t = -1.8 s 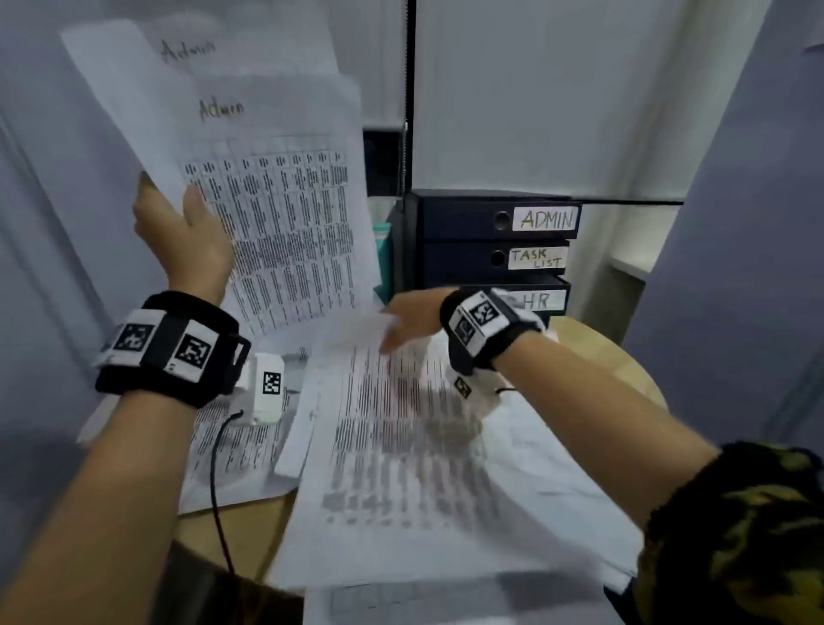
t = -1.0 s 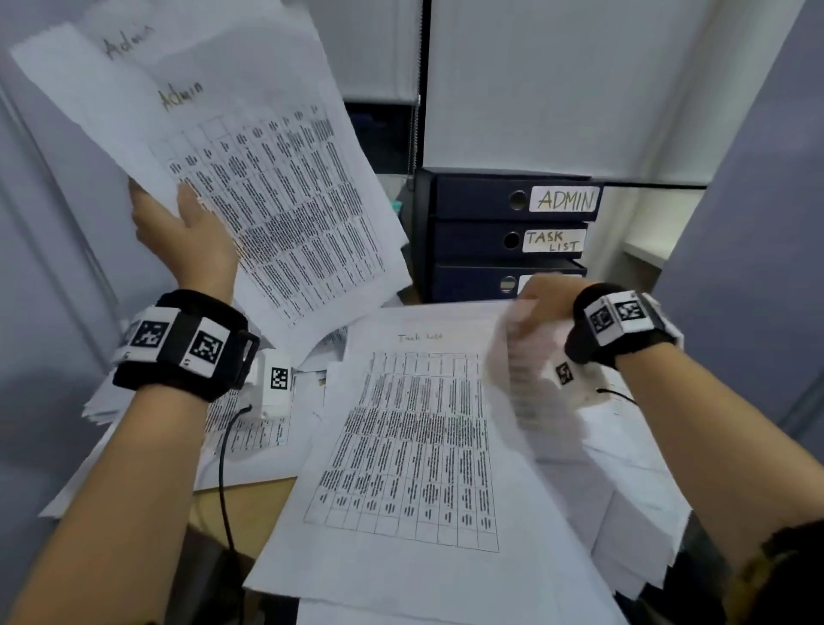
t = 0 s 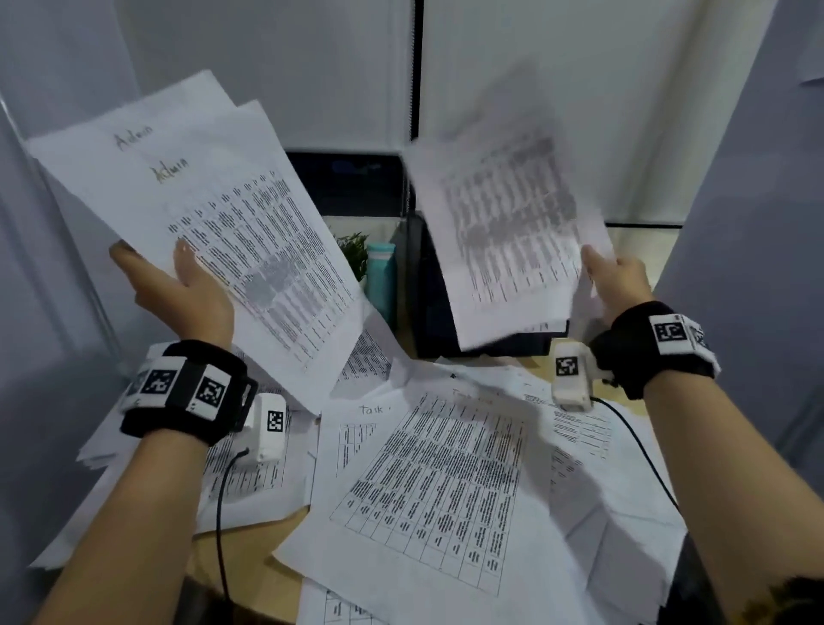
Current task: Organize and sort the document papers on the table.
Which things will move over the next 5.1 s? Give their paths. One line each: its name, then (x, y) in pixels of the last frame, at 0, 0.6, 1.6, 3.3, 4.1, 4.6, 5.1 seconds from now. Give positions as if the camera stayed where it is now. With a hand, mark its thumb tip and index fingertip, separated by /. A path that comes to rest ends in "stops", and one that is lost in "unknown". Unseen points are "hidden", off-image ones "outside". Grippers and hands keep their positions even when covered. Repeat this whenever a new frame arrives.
printed sheets headed Admin: (232, 238) (370, 324) (337, 406) (349, 369) (349, 369) (349, 369) hidden
printed sheets headed Task List: (509, 219) (514, 233) (439, 237) (432, 240) (287, 232) (307, 244) (285, 264)
single Task List sheet: (438, 483) (438, 483) (438, 483) (438, 483) (435, 514) (457, 525) (433, 472)
left hand: (173, 243)/(129, 242) (287, 320)/(277, 320) (278, 353)/(266, 349) (319, 301)/(296, 317) (286, 239)/(262, 234) (286, 234)/(264, 235) (252, 269)/(271, 210)
right hand: (585, 244)/(583, 261) (560, 277)/(550, 279) (479, 294)/(472, 278) (460, 308)/(462, 292) (444, 415)/(439, 392) (406, 448)/(407, 427) (425, 367)/(435, 357)

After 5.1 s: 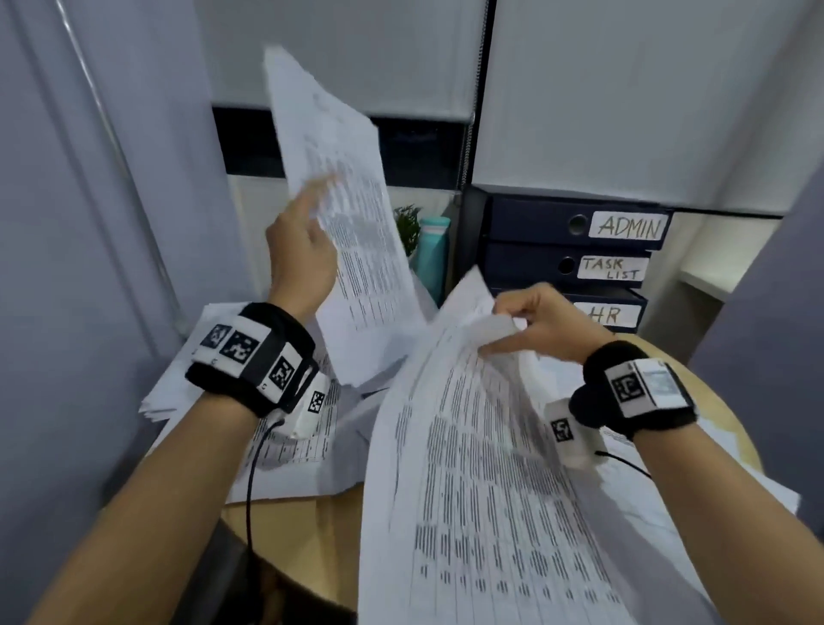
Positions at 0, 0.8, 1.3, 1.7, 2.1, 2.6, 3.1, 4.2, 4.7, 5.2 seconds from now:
printed sheets headed Task List: (348, 232) (420, 290) (397, 291) (403, 307) (398, 302) (438, 282) (512, 273) (332, 297) (259, 413) (304, 433)
printed sheets marked HR: hidden (555, 256) (551, 224) (570, 236) (584, 289) (580, 368) (551, 454) (551, 454) (551, 454) (530, 456)
left hand: (312, 236)/(335, 173) (360, 231)/(348, 236) (328, 244)/(313, 248) (349, 268)/(315, 256) (331, 266)/(304, 254) (389, 237)/(312, 239) (484, 239)/(367, 146) (288, 283)/(274, 277) unknown
right hand: (484, 353)/(497, 344) (533, 267)/(535, 275) (595, 239)/(586, 252) (614, 237)/(630, 273) (616, 260)/(624, 270) (575, 308)/(615, 309) (551, 229)/(558, 206) (388, 322)/(393, 319) (339, 396)/(341, 385) (465, 340)/(479, 332)

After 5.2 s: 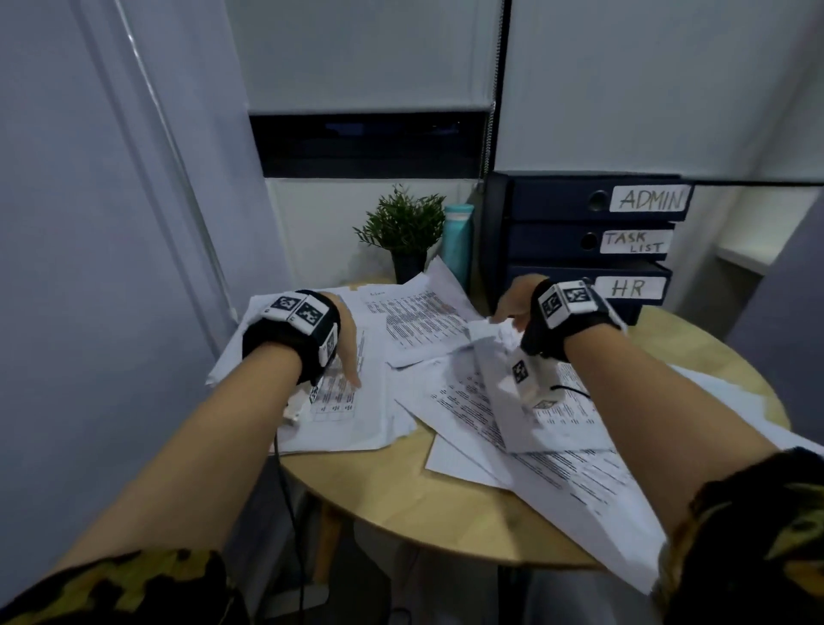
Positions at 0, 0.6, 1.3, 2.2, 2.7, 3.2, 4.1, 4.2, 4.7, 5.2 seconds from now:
printed sheets marked HR: (547, 393) (578, 376) (498, 176) (524, 217) (463, 216) (427, 215) (195, 146) (179, 141) (172, 167) (194, 174)
single sheet headed HR: (515, 445) (515, 445) (515, 445) (575, 161) (452, 164) hidden hidden hidden hidden hidden
single Task List sheet: hidden hidden hidden (518, 428) (518, 428) (514, 425) (496, 117) (437, 172) (354, 294) (299, 360)
left hand: (365, 390)/(342, 372) (512, 339)/(491, 349) (423, 141)/(413, 145) (441, 187)/(439, 191) (401, 187)/(354, 168) (380, 179)/(363, 178) (133, 145)/(86, 162) (105, 138)/(58, 149) (113, 165)/(77, 156) (130, 160)/(105, 141)
right hand: (490, 313)/(505, 307) (616, 356)/(620, 361) (564, 369)/(585, 364) (595, 208)/(587, 188) (552, 377)/(553, 336) (545, 384)/(540, 359) (587, 119)/(618, 52) (542, 176)/(553, 124) (446, 264)/(430, 258) (321, 360)/(342, 365)

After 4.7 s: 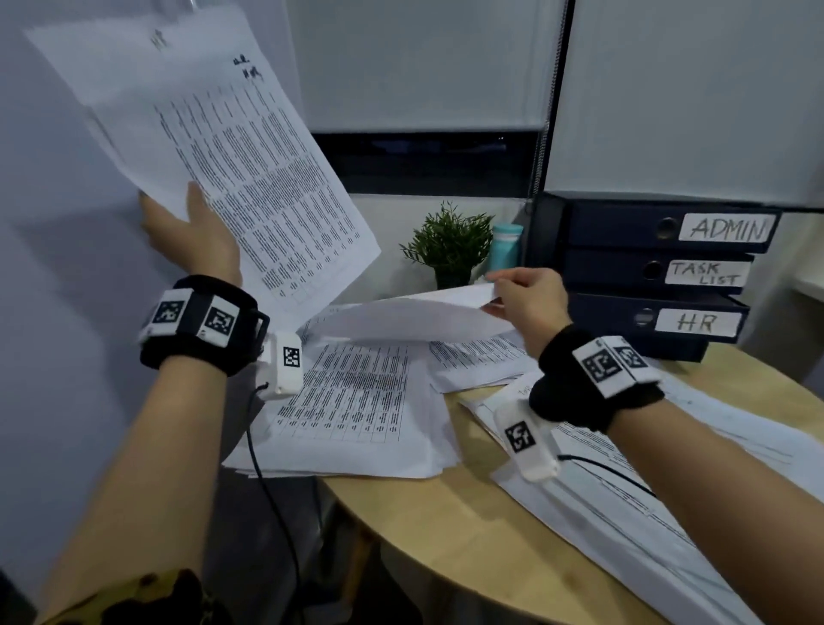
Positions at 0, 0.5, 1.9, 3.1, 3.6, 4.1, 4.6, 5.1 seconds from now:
printed sheets marked HR: (245, 187) (265, 194) (472, 320) (387, 329) stops
single Task List sheet: (406, 316) (350, 380) (335, 393) stops
printed sheets headed Task List: (682, 477) (682, 477) (652, 447) (668, 276) (660, 284) (621, 284) (596, 251) (599, 232)
single Task List sheet: hidden hidden hidden (660, 501) (660, 501) (660, 501) (643, 505) (654, 366)
left hand: (190, 183)/(160, 174) (206, 179)/(185, 161) (401, 323)/(400, 322) (537, 225)/(510, 233) (631, 265)/(560, 206) (526, 252)/(520, 257) (463, 229)/(443, 184) (484, 239)/(530, 213)
right hand: (500, 289)/(484, 283) (370, 382)/(392, 389) (664, 436)/(667, 414) (717, 272)/(694, 283) (642, 243)/(644, 243) (643, 315)/(653, 317) (686, 434)/(687, 404) (687, 216)/(704, 228)

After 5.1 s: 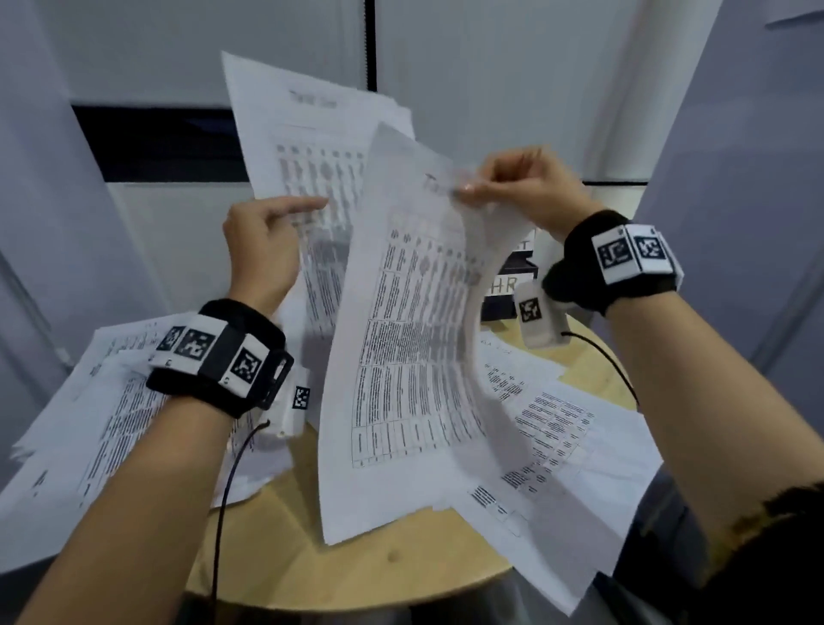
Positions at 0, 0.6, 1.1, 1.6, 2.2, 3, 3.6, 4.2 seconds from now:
printed sheets headed Task List: (315, 213) (361, 307) (357, 312) (327, 300) (374, 329) (301, 300) (275, 245) (288, 256)
single Task List sheet: (412, 341) (380, 303) (367, 309) (397, 329) (375, 329) (304, 303) (274, 247) hidden
creased Task List sheet: hidden hidden hidden hidden hidden (448, 382) (471, 245) (348, 236)
left hand: (279, 227)/(323, 196) (353, 228)/(353, 236) (311, 245)/(295, 255) (271, 235)/(292, 262) (323, 255)/(313, 254) (243, 243)/(228, 234) (226, 244)/(244, 210) (274, 213)/(267, 249)
right hand: (457, 192)/(472, 202) (407, 179)/(420, 183) (419, 253)/(421, 245) (466, 286)/(454, 275) (443, 247)/(436, 271) (498, 314)/(502, 306) (460, 176)/(450, 180) (388, 177)/(431, 137)

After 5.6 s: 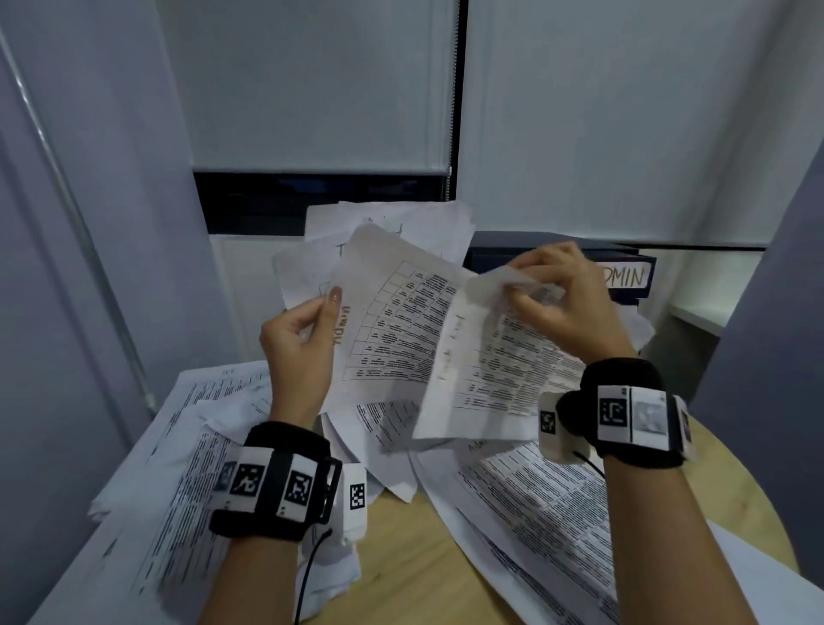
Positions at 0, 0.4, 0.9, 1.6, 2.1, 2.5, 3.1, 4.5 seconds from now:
printed sheets marked HR: (238, 412) (238, 412) (238, 412) (238, 412) (238, 412) (238, 412) (238, 412) (362, 244)
printed sheets headed Task List: (367, 309) (337, 282) (371, 331) (439, 285) (501, 356) (498, 346) (320, 211) (232, 361)
single Task List sheet: hidden (341, 282) (374, 335) hidden hidden hidden hidden hidden
creased Task List sheet: (521, 361) (609, 260) (616, 363) (459, 277) (501, 356) (498, 346) (320, 211) (232, 361)
single sheet headed Admin: (399, 322) (425, 395) outside stops
left hand: (337, 289)/(348, 288) (305, 313)/(309, 271) (336, 318)/(344, 277) (386, 226)/(353, 186) (491, 335)/(396, 258) (461, 349)/(445, 333) (242, 216)/(244, 198) (171, 342)/(154, 316)
right hand: (502, 283)/(498, 280) (678, 157)/(665, 143) (575, 277)/(598, 292) (510, 263)/(506, 257) (531, 312)/(529, 281) (511, 321)/(509, 304) (352, 280)/(369, 267) (444, 255)/(442, 238)

